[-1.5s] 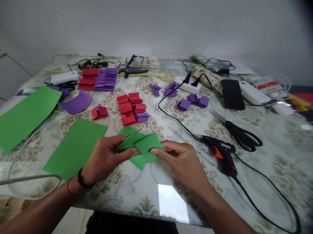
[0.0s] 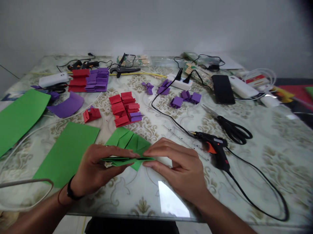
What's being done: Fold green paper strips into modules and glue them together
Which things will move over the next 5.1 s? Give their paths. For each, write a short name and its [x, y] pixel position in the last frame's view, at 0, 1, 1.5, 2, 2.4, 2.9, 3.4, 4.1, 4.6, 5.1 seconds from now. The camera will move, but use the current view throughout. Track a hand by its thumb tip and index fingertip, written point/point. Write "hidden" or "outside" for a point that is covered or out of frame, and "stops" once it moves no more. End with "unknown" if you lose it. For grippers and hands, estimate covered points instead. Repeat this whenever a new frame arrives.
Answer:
folded green paper strip: [130, 160] [132, 145] [131, 148] [133, 160] [131, 147] [135, 155] [135, 164] [125, 155] stops
left hand: [132, 164]/[137, 156] [130, 147]/[128, 156] [133, 150]/[129, 143] [137, 158]/[131, 161] [130, 146]/[125, 153] [132, 156]/[132, 152] [133, 166]/[137, 166] [125, 154]/[118, 152] [125, 153]/[118, 152] [125, 150]/[116, 152]
right hand: [143, 159]/[141, 159] [146, 143]/[149, 151] [142, 143]/[144, 153] [139, 145]/[143, 150] [136, 152]/[142, 147] [137, 156]/[138, 157] [138, 161]/[138, 169] [149, 154]/[149, 161] [146, 155]/[149, 161] [149, 153]/[148, 155]

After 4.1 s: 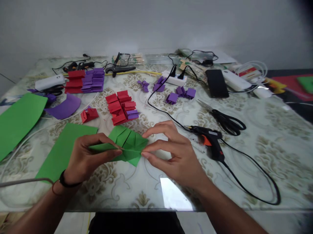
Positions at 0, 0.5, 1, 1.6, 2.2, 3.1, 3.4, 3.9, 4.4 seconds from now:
folded green paper strip: [122, 151] [123, 151] [122, 152] [130, 153] [131, 155] [125, 152] [131, 156] [130, 158] [133, 157]
left hand: [122, 150]/[116, 148] [122, 150]/[116, 149] [122, 147]/[114, 149] [119, 149]/[129, 151] [128, 152]/[130, 154] [119, 150]/[121, 153] [129, 156]/[131, 158] [124, 154]/[128, 159] [129, 155]/[133, 159]
right hand: [144, 149]/[144, 155] [142, 150]/[144, 155] [145, 148]/[144, 150] [141, 148]/[141, 154] [135, 150]/[135, 154] [152, 145]/[152, 150] [136, 153]/[135, 158] [139, 151]/[139, 160] [139, 152]/[139, 162]

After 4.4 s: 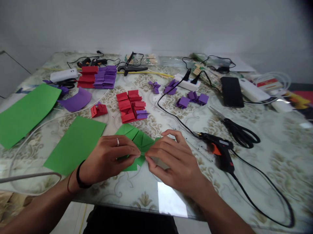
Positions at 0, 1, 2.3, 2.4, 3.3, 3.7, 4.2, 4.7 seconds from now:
folded green paper strip: [142, 156] [141, 154] [140, 152] [141, 155] [146, 150] [144, 155] [147, 152] [143, 137]
left hand: [138, 153]/[142, 158] [131, 148]/[134, 145] [134, 151]/[135, 152] [135, 151]/[137, 157] [116, 143]/[119, 145] [133, 151]/[138, 147] [130, 149]/[134, 150] [129, 139]/[130, 137]
right hand: [149, 151]/[149, 162] [156, 147]/[156, 153] [151, 151]/[153, 158] [148, 153]/[150, 162] [169, 146]/[171, 153] [161, 150]/[161, 157] [161, 148]/[161, 152] [158, 136]/[160, 134]

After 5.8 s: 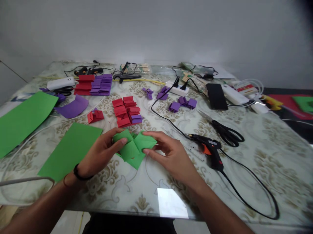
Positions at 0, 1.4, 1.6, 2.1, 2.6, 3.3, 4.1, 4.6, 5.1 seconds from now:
folded green paper strip: [134, 146] [128, 147] [128, 147] [134, 151] [133, 146] [138, 155] [132, 152] stops
right hand: [143, 150]/[141, 133] [133, 166]/[137, 149] [135, 161]/[139, 152] [148, 162]/[145, 151] [148, 155]/[146, 147] [150, 161]/[141, 155] [144, 141]/[145, 133] [141, 151]/[142, 131] [143, 153]/[141, 134]

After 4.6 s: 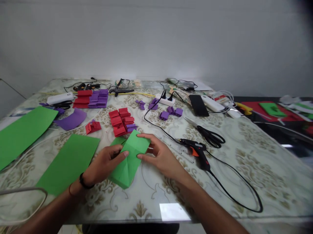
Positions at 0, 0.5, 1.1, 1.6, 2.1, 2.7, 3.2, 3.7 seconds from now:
folded green paper strip: [129, 158] [130, 158] [130, 157] [130, 157] [129, 158] [126, 163] [129, 166] [126, 183]
left hand: [130, 152]/[117, 161] [129, 152]/[116, 161] [131, 152]/[124, 155] [129, 150]/[124, 154] [129, 154]/[130, 144] [128, 152]/[128, 150] [132, 158]/[133, 159] [132, 167]/[131, 173]
right hand: [137, 155]/[136, 137] [138, 157]/[136, 140] [140, 151]/[141, 136] [140, 154]/[143, 140] [138, 147]/[143, 136] [133, 158]/[132, 150] [135, 155]/[134, 156] [135, 169]/[137, 170]

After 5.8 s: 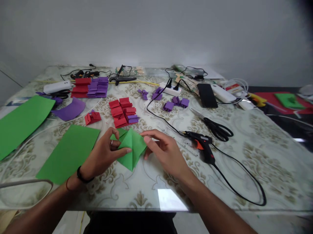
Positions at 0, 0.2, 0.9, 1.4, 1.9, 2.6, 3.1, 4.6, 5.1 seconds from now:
left hand: [132, 148]/[121, 142] [132, 151]/[125, 139] [126, 155]/[138, 137] [125, 151]/[137, 138] [124, 146]/[135, 136] [130, 148]/[129, 137] [120, 147]/[120, 133] [127, 140]/[129, 137] [126, 141]/[124, 143]
right hand: [142, 138]/[138, 137] [145, 134]/[138, 134] [146, 140]/[143, 132] [142, 152]/[143, 134] [143, 148]/[144, 149] [137, 143]/[136, 146] [134, 144]/[137, 149] [139, 141]/[135, 139] [136, 141]/[136, 141]

